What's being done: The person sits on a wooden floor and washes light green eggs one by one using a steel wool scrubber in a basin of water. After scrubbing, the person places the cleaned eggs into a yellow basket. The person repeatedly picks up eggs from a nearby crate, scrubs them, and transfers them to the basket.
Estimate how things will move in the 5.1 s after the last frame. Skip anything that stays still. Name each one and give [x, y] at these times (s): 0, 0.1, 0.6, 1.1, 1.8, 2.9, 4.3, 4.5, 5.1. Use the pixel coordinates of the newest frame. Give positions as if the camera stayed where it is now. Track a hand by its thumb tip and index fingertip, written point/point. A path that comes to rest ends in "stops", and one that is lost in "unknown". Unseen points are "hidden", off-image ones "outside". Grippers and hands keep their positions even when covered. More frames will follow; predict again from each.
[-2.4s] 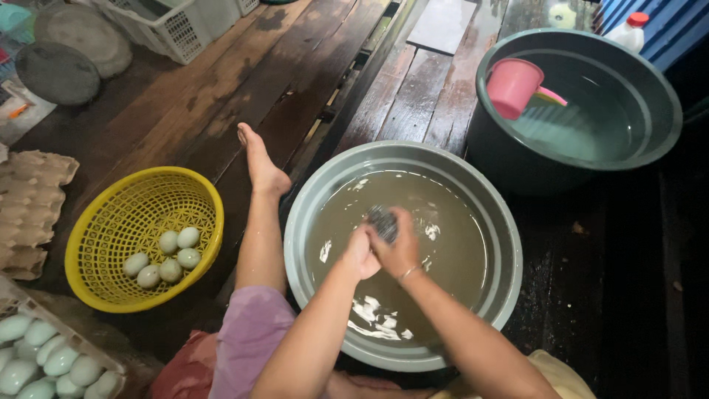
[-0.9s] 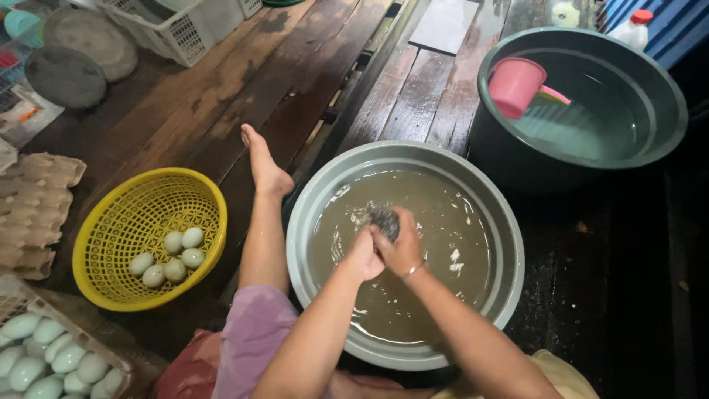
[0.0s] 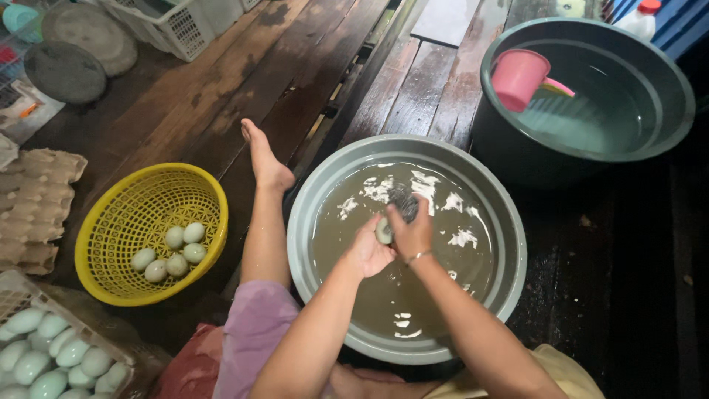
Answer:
steel wool scrubber: [403, 204] [383, 220] [410, 200] [383, 219] [409, 213] [408, 205] [403, 214] [382, 226] [398, 209]
right hand: [385, 207]/[408, 195] [370, 227]/[387, 205] [396, 205]/[416, 198] [369, 226]/[390, 206] [392, 217]/[409, 207] [393, 208]/[409, 197] [403, 228]/[403, 206] [368, 231]/[376, 209] [382, 211]/[396, 197]

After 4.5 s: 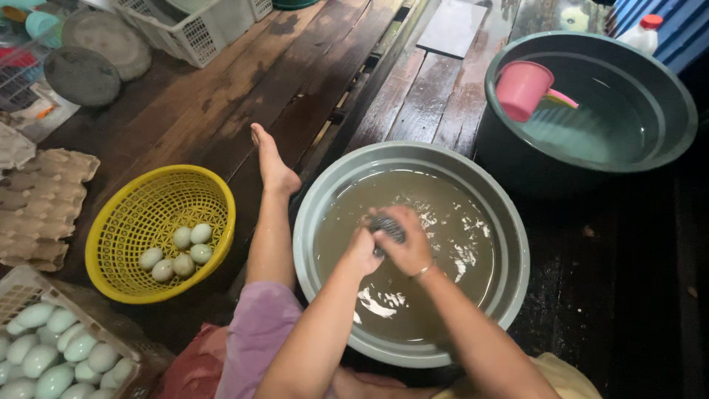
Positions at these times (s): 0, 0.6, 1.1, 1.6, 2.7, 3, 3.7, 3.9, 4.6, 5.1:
steel wool scrubber: [387, 228] [402, 212] [390, 220] [416, 226] [419, 206] [414, 211] [404, 208] [385, 226] [399, 209] [420, 205]
right hand: [373, 232]/[381, 211] [387, 213]/[401, 201] [375, 227]/[386, 207] [416, 238]/[421, 225] [405, 214]/[429, 195] [405, 220]/[419, 207] [394, 212]/[411, 198] [371, 236]/[384, 213] [389, 213]/[407, 195] [405, 210]/[426, 194]

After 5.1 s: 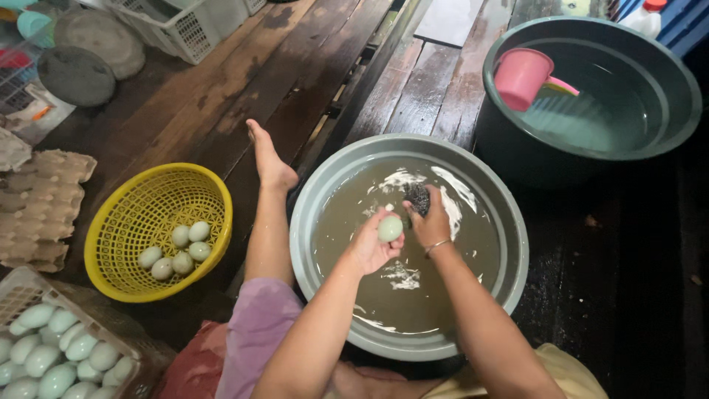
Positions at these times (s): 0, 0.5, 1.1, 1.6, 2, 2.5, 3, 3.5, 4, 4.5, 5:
steel wool scrubber: [418, 199] [382, 219] [394, 211] [405, 202] [417, 220] [407, 203] [393, 215] [419, 199] [405, 206] [421, 223] [407, 206]
left hand: [244, 122]/[248, 132] [240, 121]/[245, 131] [237, 119]/[245, 130] [242, 120]/[246, 129] [240, 119]/[245, 129] [238, 124]/[245, 129] [232, 122]/[243, 133] [280, 147]/[234, 127] [281, 153]/[235, 128] [223, 117]/[226, 133] [217, 124]/[230, 132]
right hand: [403, 205]/[424, 188] [368, 227]/[381, 204] [379, 213]/[400, 196] [387, 204]/[409, 188] [411, 230]/[420, 213] [397, 207]/[414, 193] [381, 219]/[400, 199] [402, 204]/[423, 192] [394, 214]/[408, 193] [413, 236]/[424, 216] [391, 214]/[407, 199]

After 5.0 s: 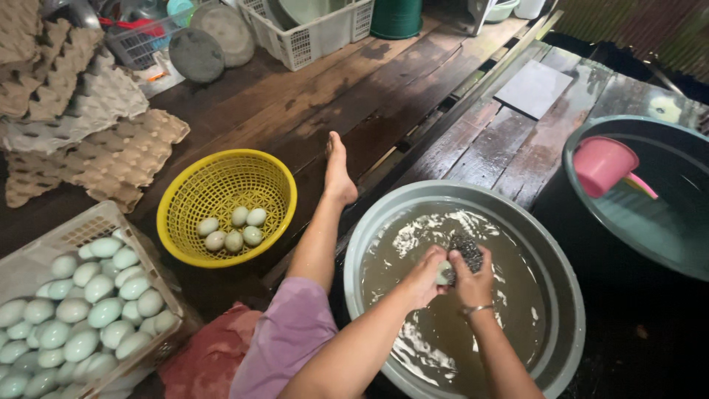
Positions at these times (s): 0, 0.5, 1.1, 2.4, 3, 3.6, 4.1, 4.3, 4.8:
steel wool scrubber: [465, 254] [459, 249] [471, 264] [478, 254] [454, 252] [466, 260] [456, 249] [448, 259] [466, 254]
right hand: [447, 256]/[466, 248] [441, 249]/[464, 238] [465, 277]/[482, 267] [462, 250]/[489, 248] [437, 248]/[458, 240] [455, 263]/[476, 260] [440, 247]/[461, 240] [431, 253]/[456, 240] [447, 253]/[468, 243]

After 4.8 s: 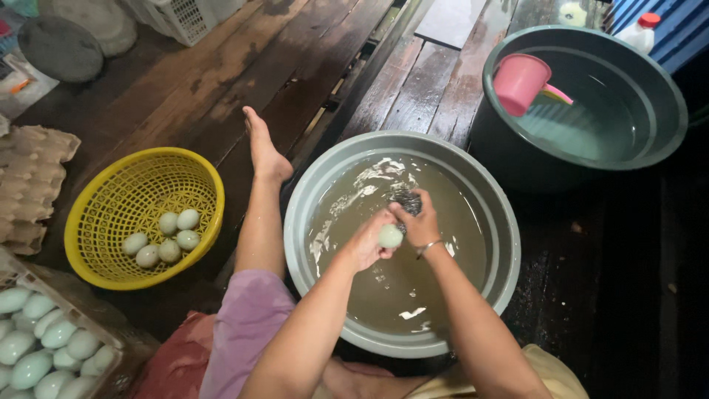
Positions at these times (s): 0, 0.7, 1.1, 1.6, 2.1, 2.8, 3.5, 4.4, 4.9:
steel wool scrubber: [408, 203] [393, 210] [404, 217] hidden hidden [416, 256] [418, 250] [443, 237] [441, 234]
light green egg: [390, 236] [380, 234] [379, 239] hidden hidden [378, 248] [379, 252] outside hidden
left hand: [240, 106]/[245, 119] [237, 109]/[245, 120] [237, 108]/[244, 122] [236, 109]/[243, 122] [233, 112]/[242, 124] [226, 106]/[233, 116] [248, 113]/[247, 125] [6, 379]/outside outside
right hand: [390, 207]/[409, 192] [376, 212]/[393, 204] [388, 224]/[408, 210] [395, 249]/[405, 252] [398, 259]/[395, 258] [411, 262]/[421, 243] [416, 257]/[423, 239] [426, 245]/[442, 228] unknown

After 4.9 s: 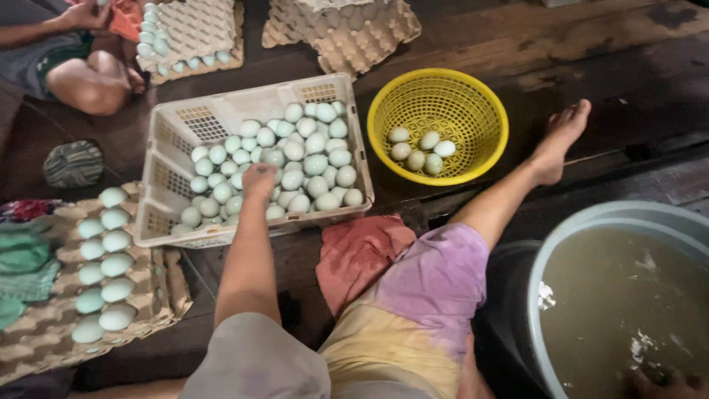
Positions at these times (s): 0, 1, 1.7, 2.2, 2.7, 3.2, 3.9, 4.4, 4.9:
steel wool scrubber: [671, 380] [697, 377] outside [680, 352] outside [704, 362] outside [688, 351] outside
light green egg: hidden [650, 338] [674, 363] [665, 360] [655, 357] stops
left hand: [276, 167]/[268, 167] [652, 117]/[622, 121] [664, 122]/[623, 122] [648, 115]/[618, 121] [650, 114]/[615, 123] [642, 113]/[608, 124] [638, 113]/[611, 121] [650, 117]/[621, 124] [657, 115]/[621, 123]

